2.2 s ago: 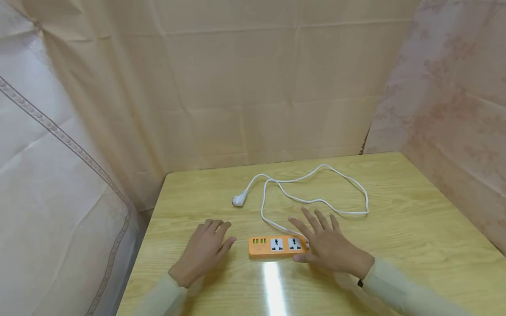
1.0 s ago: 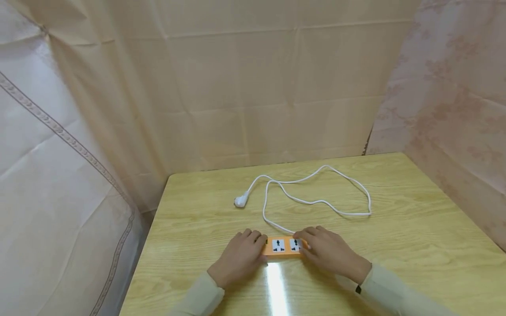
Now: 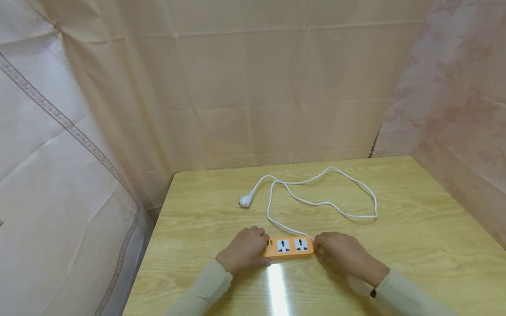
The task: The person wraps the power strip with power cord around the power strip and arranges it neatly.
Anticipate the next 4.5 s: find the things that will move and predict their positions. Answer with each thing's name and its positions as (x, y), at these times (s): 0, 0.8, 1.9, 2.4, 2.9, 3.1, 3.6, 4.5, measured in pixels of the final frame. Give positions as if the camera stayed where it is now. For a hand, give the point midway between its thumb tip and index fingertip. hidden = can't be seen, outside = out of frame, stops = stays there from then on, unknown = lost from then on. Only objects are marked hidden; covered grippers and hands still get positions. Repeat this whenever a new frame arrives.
orange power strip with white cord: (284, 248) (279, 244) (274, 243) (275, 241) (280, 243) (276, 231) (267, 210) (266, 211)
left hand: (268, 254) (267, 254) (272, 260) (274, 259) (275, 261) (277, 246) (269, 224) (261, 225)
right hand: (317, 252) (309, 248) (292, 217) (290, 212) (281, 227) (280, 233) (275, 235) (275, 246)

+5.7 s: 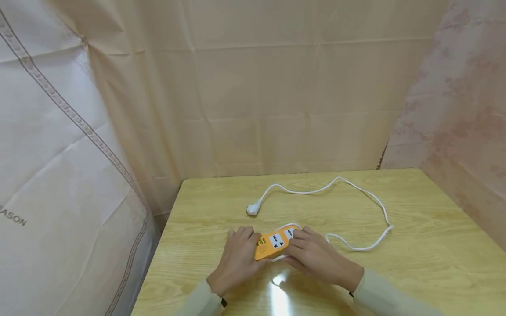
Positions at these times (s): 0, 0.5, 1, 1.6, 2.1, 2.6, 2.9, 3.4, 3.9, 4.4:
orange power strip with white cord: (277, 242) (284, 269) (294, 287) (282, 236) (265, 219) (251, 213) (246, 208) (246, 213) (254, 217) (263, 224)
left hand: (267, 249) (273, 269) (281, 284) (276, 252) (262, 233) (244, 225) (246, 220) (248, 227) (251, 229) (257, 236)
right hand: (284, 258) (285, 253) (282, 255) (287, 237) (285, 238) (288, 245) (281, 255) (280, 255) (284, 254) (283, 260)

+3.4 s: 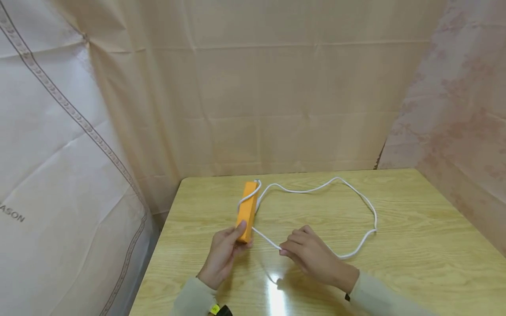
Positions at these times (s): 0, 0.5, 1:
orange power strip with white cord: (247, 212) (254, 215) (263, 222)
left hand: (248, 225) (251, 227) (257, 234)

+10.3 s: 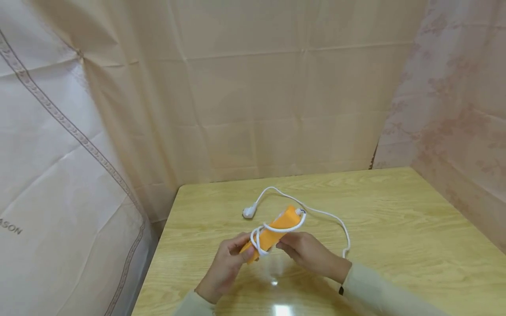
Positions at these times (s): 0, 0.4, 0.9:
orange power strip with white cord: (272, 233) (259, 223) (261, 226)
left hand: (260, 240) (251, 231) (252, 234)
right hand: (276, 244) (273, 251) (274, 255)

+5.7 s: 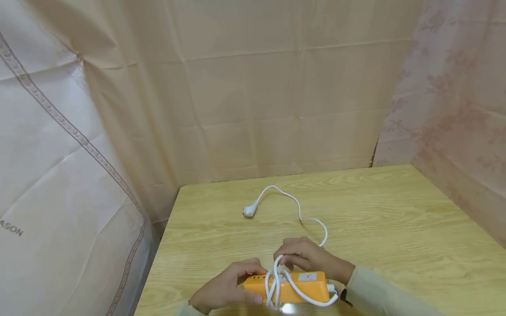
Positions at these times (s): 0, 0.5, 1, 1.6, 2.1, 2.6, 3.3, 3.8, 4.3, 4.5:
orange power strip with white cord: (285, 288) (282, 273) (277, 257) (271, 240) (262, 229) (258, 228) (254, 231) stops
left hand: (268, 287) (264, 273) (261, 262) (258, 248) (252, 242) (250, 241) (248, 240) (250, 241) stops
right hand: (277, 263) (273, 254) (276, 256) (277, 259) (270, 261) (272, 265) (273, 273) stops

